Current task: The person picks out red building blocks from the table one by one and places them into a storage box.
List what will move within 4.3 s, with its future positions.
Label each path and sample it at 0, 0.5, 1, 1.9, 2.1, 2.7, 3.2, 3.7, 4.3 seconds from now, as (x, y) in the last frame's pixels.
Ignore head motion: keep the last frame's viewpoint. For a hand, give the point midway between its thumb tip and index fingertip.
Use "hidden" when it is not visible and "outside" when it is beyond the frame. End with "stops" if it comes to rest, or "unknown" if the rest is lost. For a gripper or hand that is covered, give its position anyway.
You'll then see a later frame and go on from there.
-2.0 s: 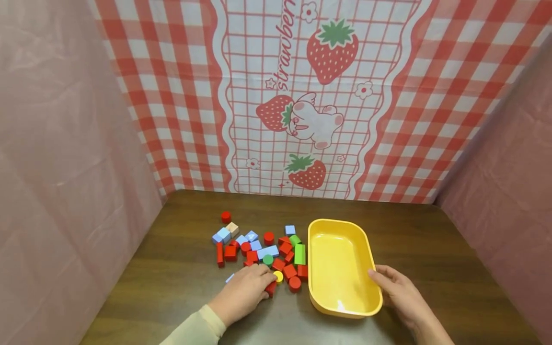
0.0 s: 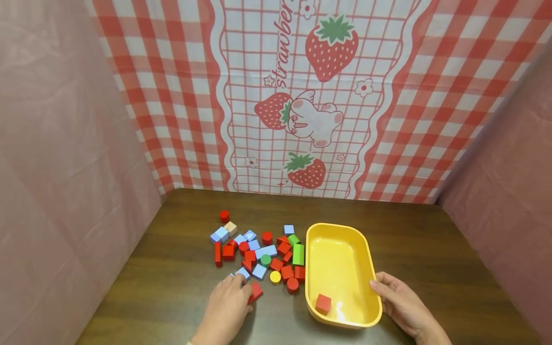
long red rectangular block: (254, 291) (287, 278) (325, 283) stops
red cylinder: (292, 285) (292, 285) (292, 288) (292, 294) (290, 291) (316, 296) (338, 300) stops
left hand: (258, 302) (291, 282) (329, 283) (298, 298) (298, 291) (357, 311) (326, 280) (294, 272) (327, 273)

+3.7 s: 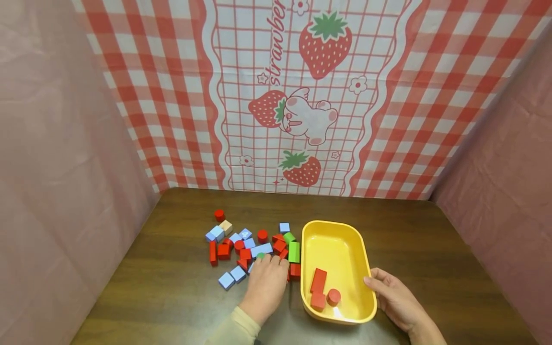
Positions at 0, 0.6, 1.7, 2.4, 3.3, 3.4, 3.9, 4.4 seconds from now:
red cube: (287, 275) hidden (312, 278) stops
red cube: (295, 271) hidden (296, 277) (315, 263) stops
red block: (272, 262) (272, 262) (272, 262) (272, 262) (294, 270) (297, 271) (311, 276) (310, 291)
yellow cylinder: (270, 275) (270, 275) (270, 275) (270, 275) (280, 294) stops
left hand: (290, 271) (322, 271) (296, 269) (316, 257) (289, 277) (288, 276) (317, 275) (305, 259)

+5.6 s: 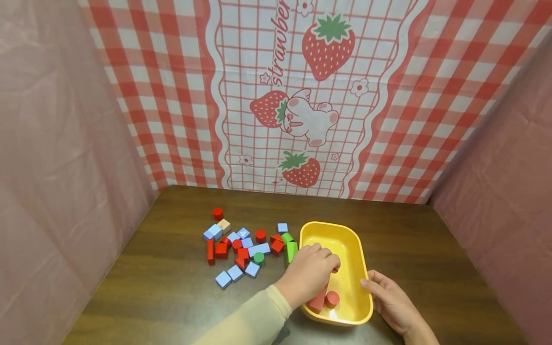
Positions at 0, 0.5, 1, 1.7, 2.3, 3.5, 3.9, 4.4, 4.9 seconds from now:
flat red block: (335, 268) (329, 257) stops
red cube: (277, 246) (277, 246) (279, 245) (330, 271) (322, 264) stops
red cylinder: (260, 236) (260, 236) (260, 236) (260, 236) (259, 234) hidden (313, 250) stops
red triangular block: (275, 238) (275, 238) (275, 238) (275, 238) (275, 238) (275, 238) (278, 240) (281, 243) (333, 271)
left hand: (337, 269) (326, 263) (286, 255) (335, 266) (299, 239) (320, 243) (295, 229) (283, 239) (334, 266)

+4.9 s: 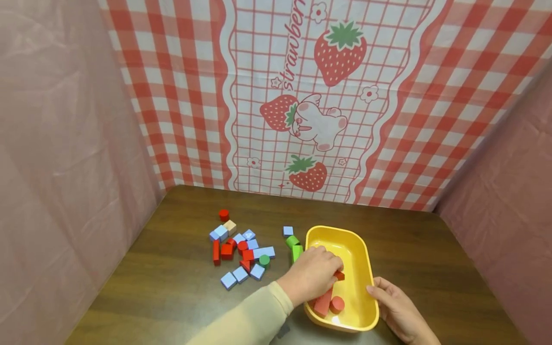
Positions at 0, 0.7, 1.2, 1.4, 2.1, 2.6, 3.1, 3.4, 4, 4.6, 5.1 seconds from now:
red triangular block: (340, 276) (341, 285) (345, 292) stops
red triangular block: (246, 265) (246, 265) (249, 261) (250, 259) (259, 252) (341, 283) (339, 275) stops
red cube: (248, 256) (248, 256) (248, 256) (248, 256) (248, 256) (248, 256) (248, 256) (251, 252) (253, 262) (336, 284) (339, 289)
left hand: (341, 271) (345, 283) (271, 258) (259, 262) (271, 253) (347, 284) (324, 267) (263, 249) (259, 260) (338, 281) (339, 286)

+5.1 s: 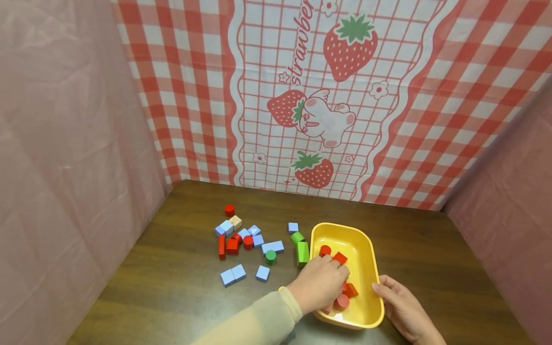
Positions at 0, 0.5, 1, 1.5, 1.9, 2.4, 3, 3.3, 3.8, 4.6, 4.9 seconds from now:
red cylinder: (248, 242) (253, 243) (256, 243) (338, 283) (332, 289) stops
red cube: (232, 246) (232, 246) (232, 246) (232, 246) (232, 246) (236, 245) (307, 259) (332, 275) stops
red cylinder: (229, 210) (229, 210) (229, 210) (229, 210) (229, 210) (229, 210) (229, 210) (229, 210) (229, 210) (245, 206) (311, 240)
left hand: (344, 284) (281, 243) (265, 241) (345, 279) (336, 274) (243, 245) (314, 259) (337, 275) (271, 218) (257, 206) (316, 238)

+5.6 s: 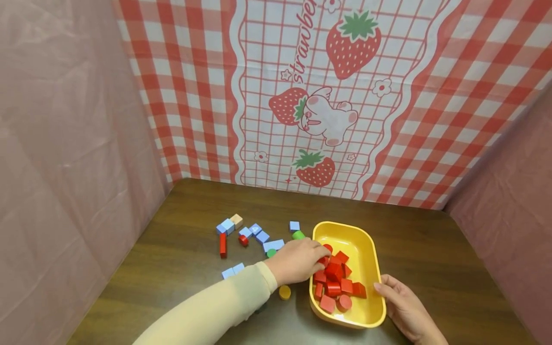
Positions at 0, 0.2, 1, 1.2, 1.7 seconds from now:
small red block: (243, 241) (243, 241) (280, 243) (314, 268) hidden
left hand: (329, 260) (298, 244) (285, 247) (317, 268) (327, 282)

